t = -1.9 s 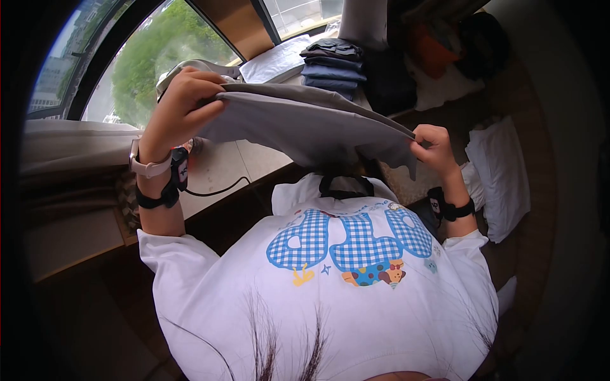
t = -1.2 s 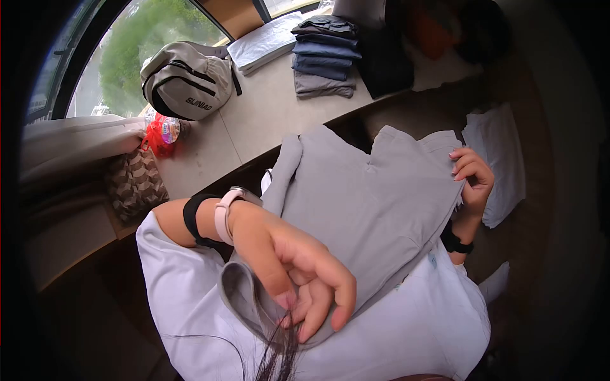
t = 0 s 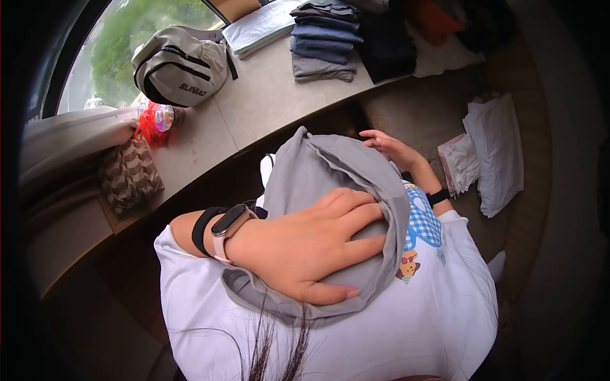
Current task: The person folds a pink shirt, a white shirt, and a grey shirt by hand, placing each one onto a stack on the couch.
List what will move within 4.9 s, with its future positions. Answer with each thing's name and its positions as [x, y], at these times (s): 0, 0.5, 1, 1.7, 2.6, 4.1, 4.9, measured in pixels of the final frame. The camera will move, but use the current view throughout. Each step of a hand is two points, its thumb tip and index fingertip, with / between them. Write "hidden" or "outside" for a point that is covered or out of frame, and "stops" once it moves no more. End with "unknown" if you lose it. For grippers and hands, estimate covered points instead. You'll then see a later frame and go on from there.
grey shirt: [332, 185] [346, 185] [345, 189] [331, 203] [337, 152] [342, 161] [368, 198]
left hand: [353, 295]/[380, 244] [353, 292]/[373, 245] [361, 296]/[377, 251] [362, 302]/[386, 258] [291, 137]/[311, 144] [290, 221]/[301, 181] [260, 282]/[282, 294]
right hand: [377, 139]/[362, 134] [381, 148]/[375, 126] [356, 131]/[346, 104] [306, 165]/[290, 143] [364, 146]/[344, 145] [392, 207]/[403, 189] [477, 258]/[456, 259]

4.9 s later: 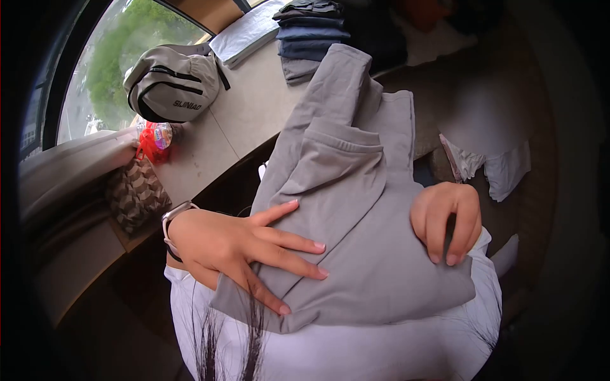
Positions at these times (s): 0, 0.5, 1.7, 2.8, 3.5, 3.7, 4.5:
grey shirt: [348, 210] [344, 223] [338, 106] [325, 171] [312, 162] [331, 175] [344, 175]
left hand: [246, 299]/[272, 308] [253, 223]/[310, 168] [286, 112]/[276, 91] [279, 197]/[283, 173] [270, 172]/[254, 92] [235, 173]/[284, 193] [318, 131]/[323, 131]
right hand: [475, 263]/[451, 266] [461, 258]/[391, 191] [404, 127]/[398, 113] [339, 130]/[342, 145] [408, 191]/[406, 176] [435, 215]/[414, 211] [363, 161]/[351, 149]

